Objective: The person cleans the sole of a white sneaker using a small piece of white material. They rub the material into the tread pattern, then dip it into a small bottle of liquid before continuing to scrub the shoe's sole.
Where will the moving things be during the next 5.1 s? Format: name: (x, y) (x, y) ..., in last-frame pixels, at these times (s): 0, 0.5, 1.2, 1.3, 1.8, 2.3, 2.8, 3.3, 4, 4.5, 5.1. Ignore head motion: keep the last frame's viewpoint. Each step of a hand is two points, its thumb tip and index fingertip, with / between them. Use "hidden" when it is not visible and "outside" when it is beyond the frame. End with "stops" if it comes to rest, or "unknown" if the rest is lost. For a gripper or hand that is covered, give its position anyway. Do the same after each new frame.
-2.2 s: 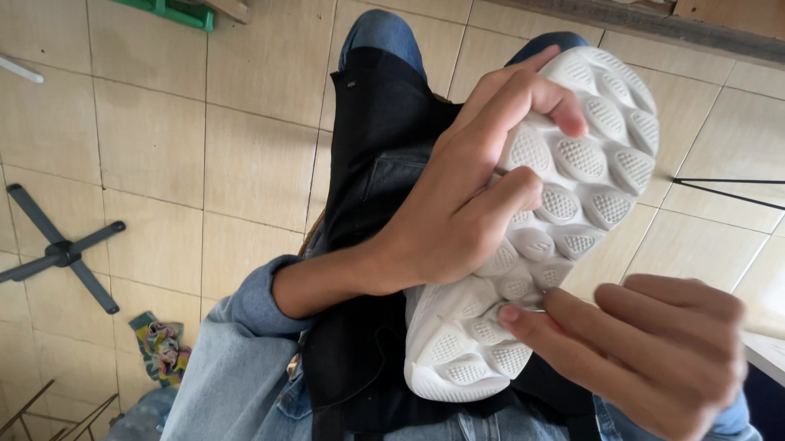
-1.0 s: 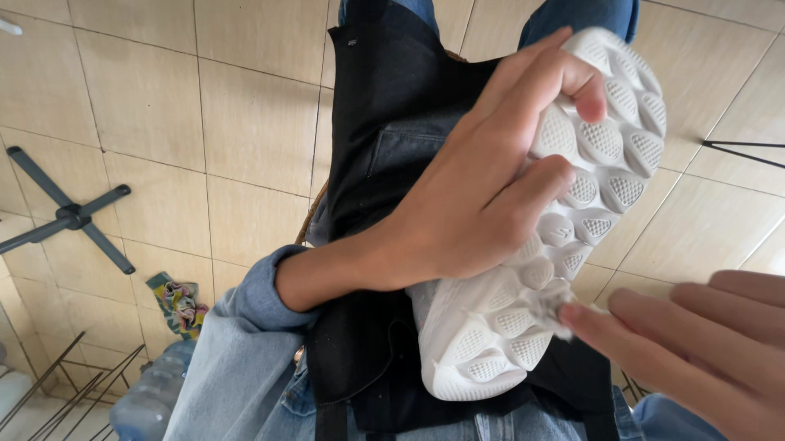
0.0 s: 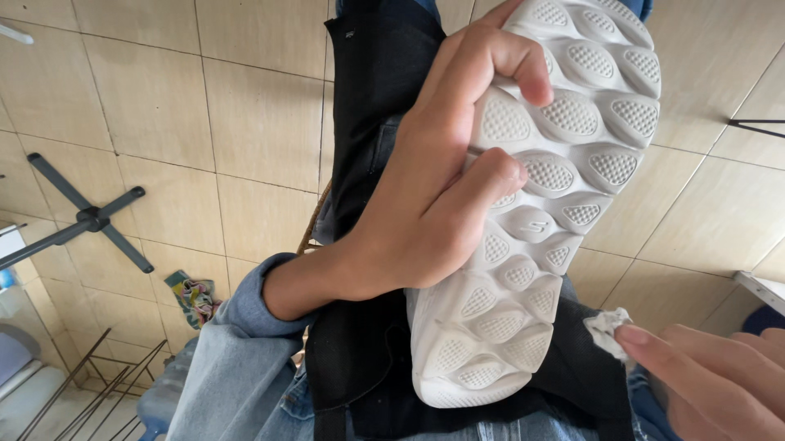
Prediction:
white sneaker: (534, 202) (528, 196) (540, 192) (558, 180) (569, 190) (575, 209) (559, 208) (545, 213) (544, 211) (535, 214) (544, 208)
small white cleaning wad: (607, 331) (561, 297) (558, 296) (645, 298) (637, 210) (644, 202) (645, 184) (629, 165) (664, 146) (638, 158) (593, 270)
thin metal tool: hidden hidden hidden hidden hidden (708, 187) (634, 228) hidden hidden hidden hidden
left hand: (502, 162)/(534, 114) (494, 158)/(514, 104) (500, 163)/(525, 103) (515, 160)/(567, 100) (648, 221)/(677, 194) (643, 211)/(640, 184) (632, 241)/(653, 180) (615, 178)/(665, 156) (659, 176)/(648, 168) (635, 194)/(621, 155) (575, 152)/(590, 6)
right hand: (688, 346)/(612, 323) (609, 359)/(566, 299) (609, 306)/(579, 295) (668, 297)/(631, 294) (629, 207)/(633, 201) (643, 232)/(655, 172) (667, 196)/(677, 214) (639, 174)/(659, 189) (643, 175)/(670, 159) (641, 147)/(643, 166) (616, 264)/(606, 264)

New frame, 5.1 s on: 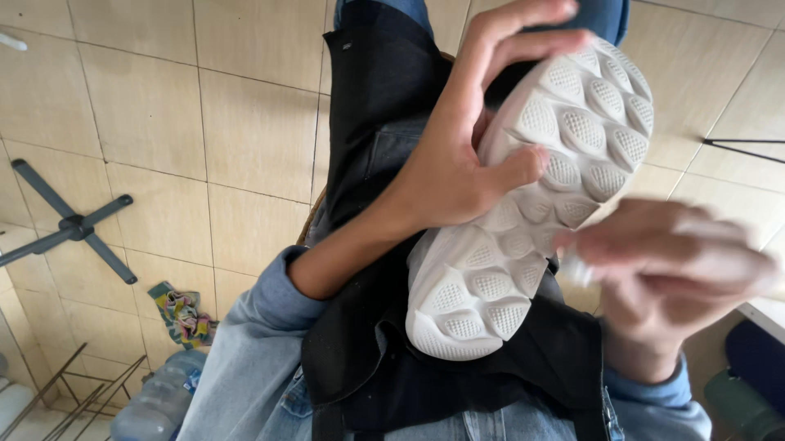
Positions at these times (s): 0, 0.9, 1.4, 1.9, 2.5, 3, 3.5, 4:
white sneaker: (527, 202) (506, 217) (508, 195) (506, 168) (496, 162) (495, 158) (501, 157) (501, 181)
small white cleaning wad: (574, 265) (474, 301) (492, 290) (490, 285) (511, 250) (519, 264) (546, 272) (500, 283)
thin metal tool: hidden (549, 345) (592, 311) (594, 292) (607, 261) (606, 298) (639, 314) hidden
left hand: (554, 148)/(565, 21) (512, 175)/(549, 103) (500, 166)/(542, 88) (499, 142)/(530, 65) (491, 142)/(525, 68) (487, 131)/(514, 60) (487, 128)/(507, 63) (492, 144)/(518, 81)
right hand: (594, 259)/(585, 259) (550, 346)/(483, 314) (563, 350)/(508, 294) (533, 296)/(500, 283) (561, 270)/(522, 252) (553, 290)/(531, 273) (612, 306)/(560, 271) (517, 279)/(508, 280)

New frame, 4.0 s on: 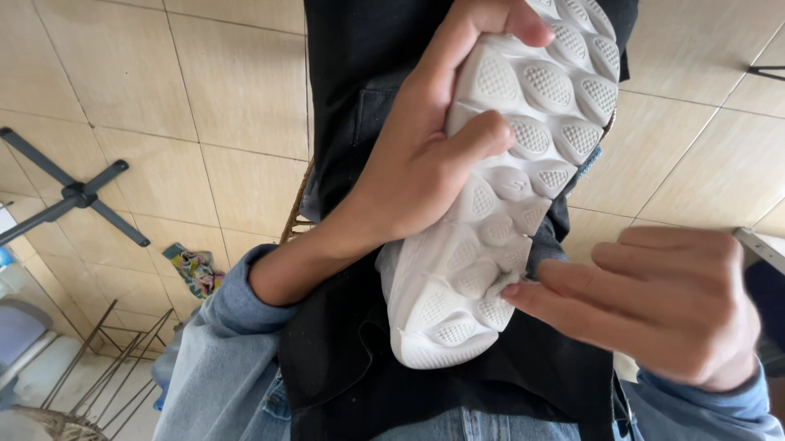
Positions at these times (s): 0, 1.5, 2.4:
white sneaker: (505, 174) (474, 164) (486, 151)
small white cleaning wad: (503, 288) (457, 291) (512, 247)
left hand: (495, 125)/(532, 39) (448, 124)/(455, 47) (469, 117)/(482, 35)
right hand: (523, 282)/(512, 286) (479, 286)/(465, 293) (573, 279)/(531, 249)

